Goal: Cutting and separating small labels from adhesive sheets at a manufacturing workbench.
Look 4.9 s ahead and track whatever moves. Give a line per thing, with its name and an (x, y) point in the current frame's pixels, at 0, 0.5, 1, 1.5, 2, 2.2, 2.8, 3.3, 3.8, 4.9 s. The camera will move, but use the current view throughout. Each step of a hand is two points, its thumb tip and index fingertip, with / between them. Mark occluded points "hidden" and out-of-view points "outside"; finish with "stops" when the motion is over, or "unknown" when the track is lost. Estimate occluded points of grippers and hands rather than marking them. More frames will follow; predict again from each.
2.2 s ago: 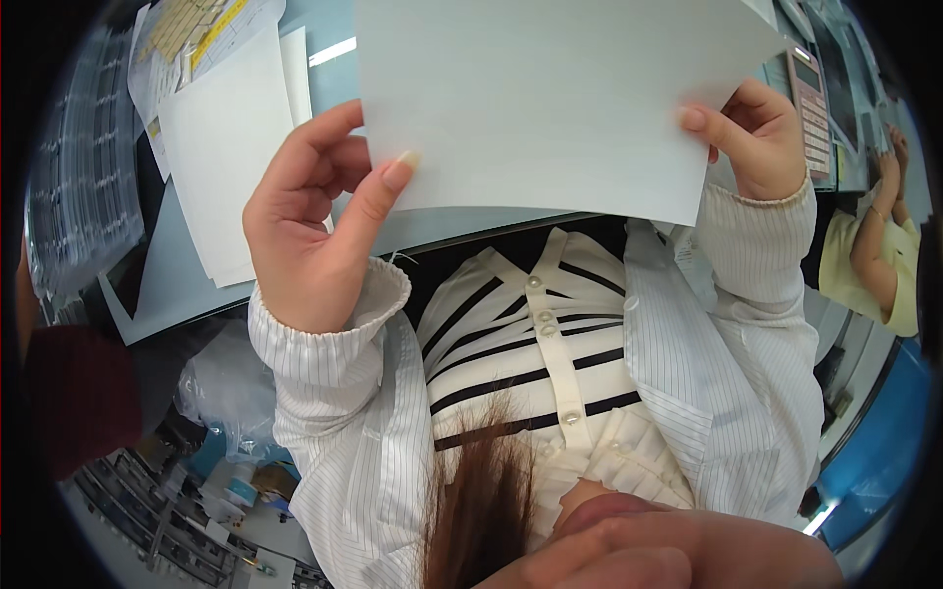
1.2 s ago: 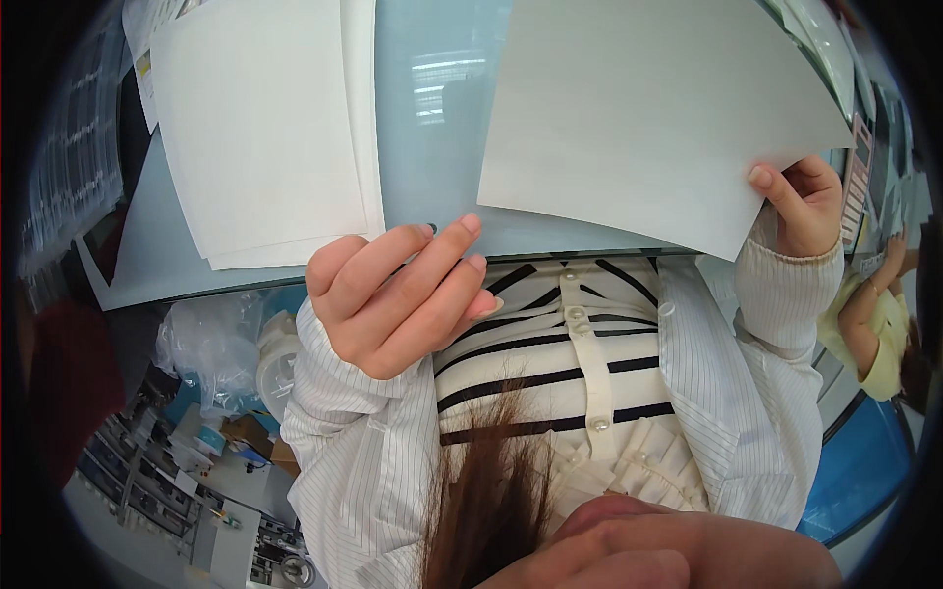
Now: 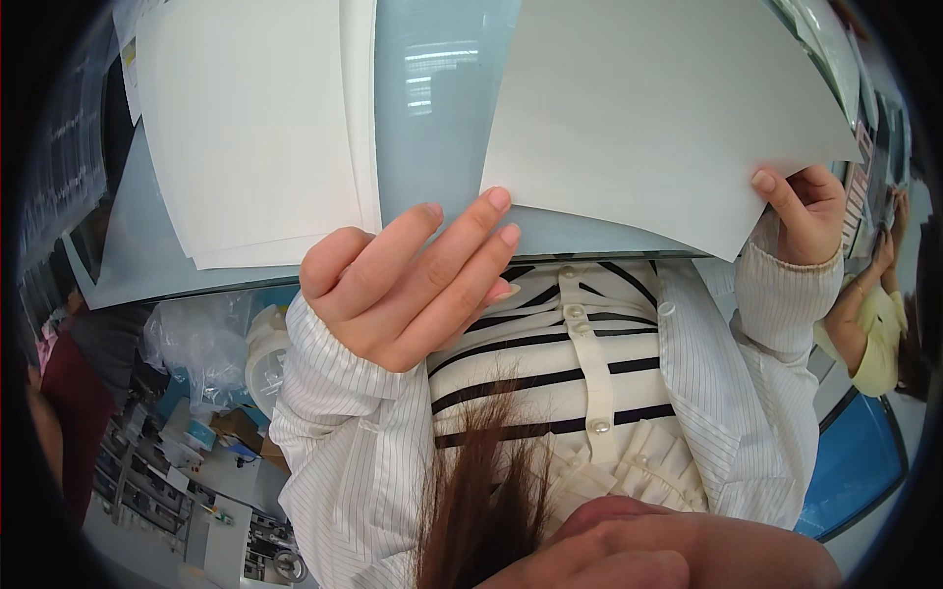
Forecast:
white label sheet: (656, 115) (647, 109) (651, 107) (648, 117) (666, 236) (685, 233) (668, 107) (675, 120) (673, 117) (663, 110)
left hand: (507, 270)/(496, 224) (507, 270)/(494, 220) (509, 273)/(494, 216) (498, 260)/(488, 211) (487, 249)/(486, 209) (479, 256)/(472, 232) (482, 284)/(464, 266) (502, 297)/(474, 273) (511, 291)/(499, 242) (517, 284)/(507, 218)
right hand: (757, 183)/(761, 158) (752, 177)/(757, 153) (752, 177)/(757, 152) (757, 183)/(763, 165) (784, 220)/(775, 180) (787, 211)/(778, 170) (769, 169)/(763, 151) (773, 176)/(771, 156) (773, 175)/(772, 159) (764, 174)/(760, 139)

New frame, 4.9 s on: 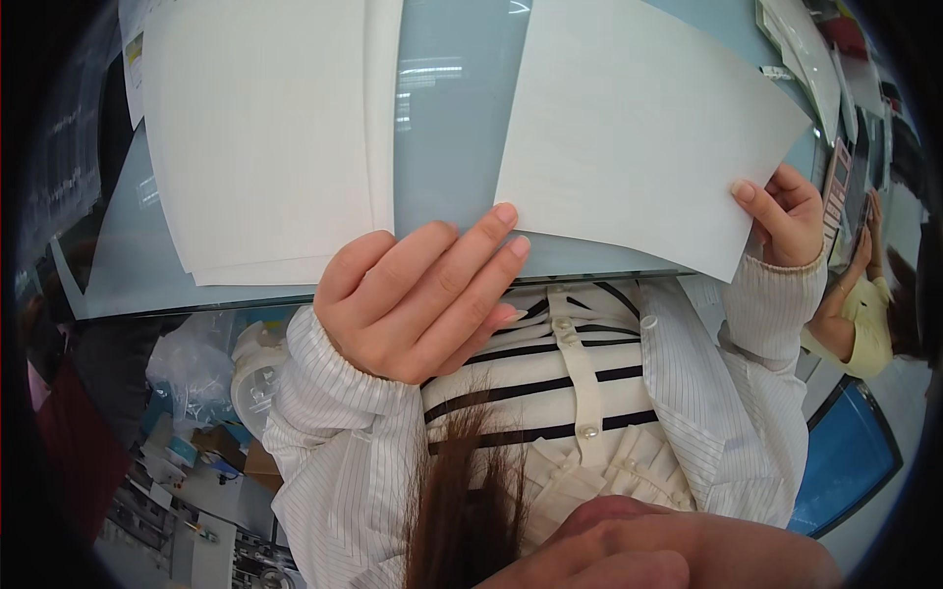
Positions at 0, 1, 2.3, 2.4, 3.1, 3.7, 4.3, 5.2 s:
white label sheet: (641, 133) (537, 129) (364, 104) (416, 129) (523, 174) (489, 194) (496, 216) (526, 176)
slim craft knife: (776, 72) (776, 72) (776, 72) (776, 72) (776, 72) (747, 52) (721, 37) (523, 317)
left hand: (510, 293)/(500, 234) (541, 302)/(543, 232) unknown
right hand: (736, 187)/(732, 154) (672, 203)/(711, 135) (812, 153)/(723, 37) (825, 141)/(729, 27) (637, 246)/(614, 166) (736, 218)/(744, 152) (746, 49)/(747, 17) (603, 313)/(561, 303)

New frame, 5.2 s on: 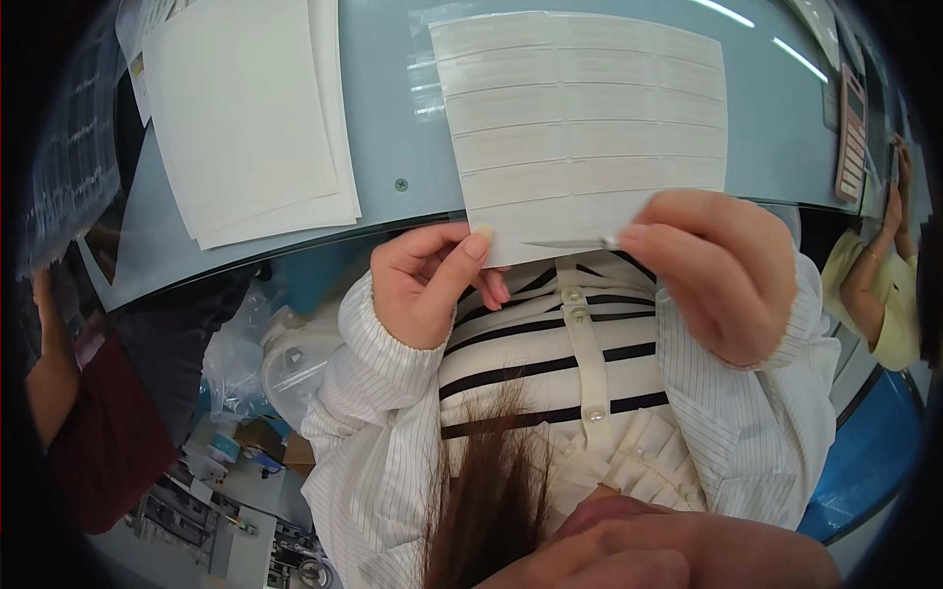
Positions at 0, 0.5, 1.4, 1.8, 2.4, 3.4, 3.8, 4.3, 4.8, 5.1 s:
white label sheet: (585, 130) (571, 128) (572, 132) (562, 131) (567, 135) (570, 147) (564, 151) (564, 145) (567, 127) (582, 124)
slim craft knife: (607, 241) (502, 213) (494, 221) (478, 220) (528, 210) (591, 213) (634, 208) (687, 205) (750, 247) (646, 273)
white backing paper strip: hidden hidden hidden hidden hidden (534, 248) (534, 248) (574, 242) (519, 258) (532, 284)
left hand: (476, 241)/(497, 239) (478, 239)/(486, 237) (475, 241)/(487, 254) (467, 242)/(482, 248) (467, 256)/(439, 232) (466, 221)/(483, 186) (451, 219)/(473, 188) (434, 219)/(465, 188) (441, 221)/(479, 200) (494, 250)/(523, 228)
right hand: (670, 242)/(640, 224) (581, 245)/(535, 202) (570, 259)/(525, 214) (560, 259)/(511, 210) (591, 248)/(570, 204) (648, 254)/(619, 207) (677, 247)/(663, 206) (717, 236)/(708, 202) (753, 246)/(757, 232) (612, 289)/(605, 235)

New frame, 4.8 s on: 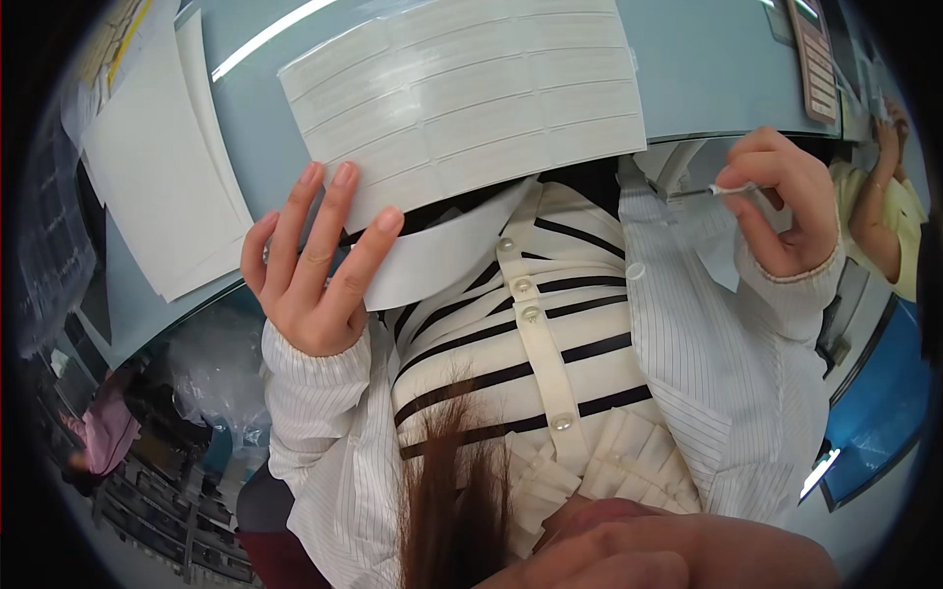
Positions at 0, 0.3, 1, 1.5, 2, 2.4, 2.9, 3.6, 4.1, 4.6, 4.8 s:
white label sheet: (469, 103) (473, 95) (470, 87) (531, 105) (479, 104) (452, 115) (482, 97) (488, 90) (485, 97) stops
slim craft knife: (719, 188) (591, 244) (746, 182) (612, 197) (671, 101) outside (632, 121) (512, 224) (445, 220) stops
white backing paper strip: (442, 256) (453, 282) (683, 192) hidden hidden hidden hidden hidden hidden hidden hidden
left hand: (360, 233)/(392, 204) (410, 253)/(429, 224) (423, 226)/(383, 158) (513, 284)/(485, 186) (519, 339)/(527, 254) (482, 253)/(441, 161) (449, 301)/(443, 264) (402, 243)/(408, 227) (407, 249)/(412, 238) stops
right hand: (731, 190)/(730, 172) (559, 271)/(539, 211) (747, 197)/(751, 179) (555, 229)/(546, 207) (617, 128)/(598, 109) (589, 23)/outside (625, 128)/(588, 46) (562, 227)/(547, 192) (523, 238)/(472, 201) stops

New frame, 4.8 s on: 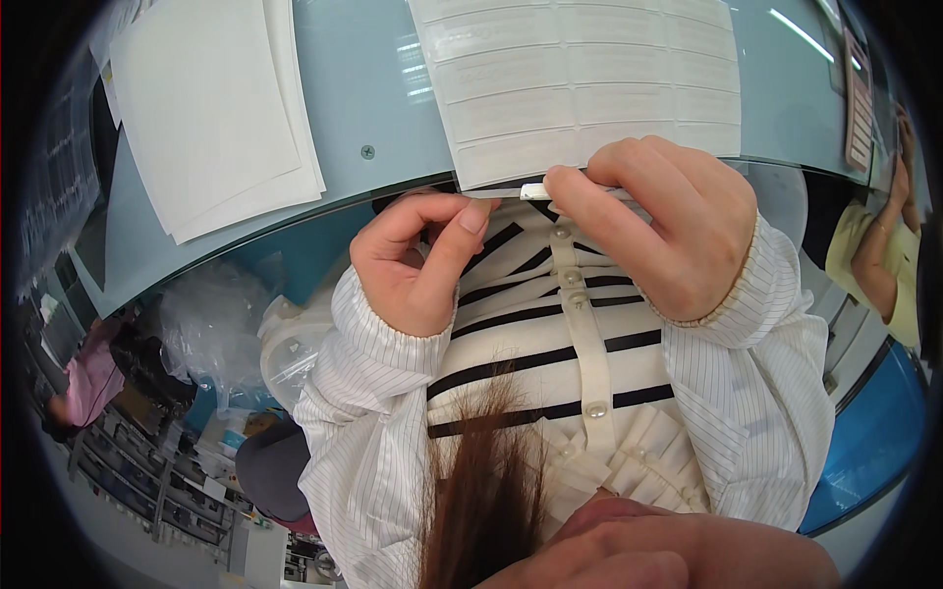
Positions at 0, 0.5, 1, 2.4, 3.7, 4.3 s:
white label sheet: (582, 81) (579, 82) (565, 80) (538, 65) (601, 55) (570, 67)
slim craft knife: (532, 191) (509, 192) (564, 176) (704, 163) (704, 133) (641, 148)
long clear film strip: hidden hidden (502, 191) (550, 183) (563, 219) hidden
left hand: (476, 218)/(480, 205) (473, 219)/(478, 210) (450, 221)/(455, 210) (395, 232)/(403, 228) (518, 234)/(448, 238) (527, 219)/(498, 191)
right hand: (609, 224)/(574, 180) (587, 222)/(545, 178) (633, 210)/(602, 168) (745, 185)/(737, 162) (730, 155)/(721, 132) (673, 154)/(665, 135)

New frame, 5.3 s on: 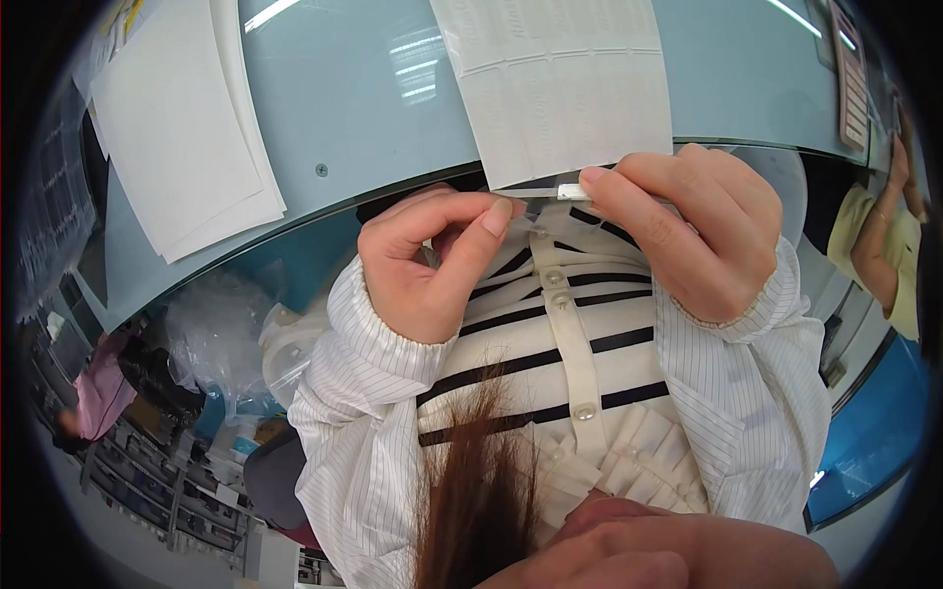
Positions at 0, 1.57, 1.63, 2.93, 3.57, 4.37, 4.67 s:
white label sheet: (557, 74) (552, 66) outside outside outside (490, 29) (550, 86)
slim craft knife: (569, 191) (651, 155) (667, 155) (681, 215) (690, 106) outside outside
short clear film strip: (538, 205) (561, 175) (565, 175) hidden (316, 260) hidden hidden
left hand: (499, 214)/(509, 206) (486, 217)/(498, 208) (485, 218)/(497, 209) (603, 221)/(629, 189) (262, 290)/(258, 282) (234, 416)/(234, 421) (124, 368)/(122, 365)
right hand: (628, 215)/(604, 175) (714, 194)/(691, 144) (723, 188)/(705, 143) (657, 221)/(662, 214) (666, 97)/(693, 27) (592, 140)/(563, 84) (634, 174)/(614, 161)

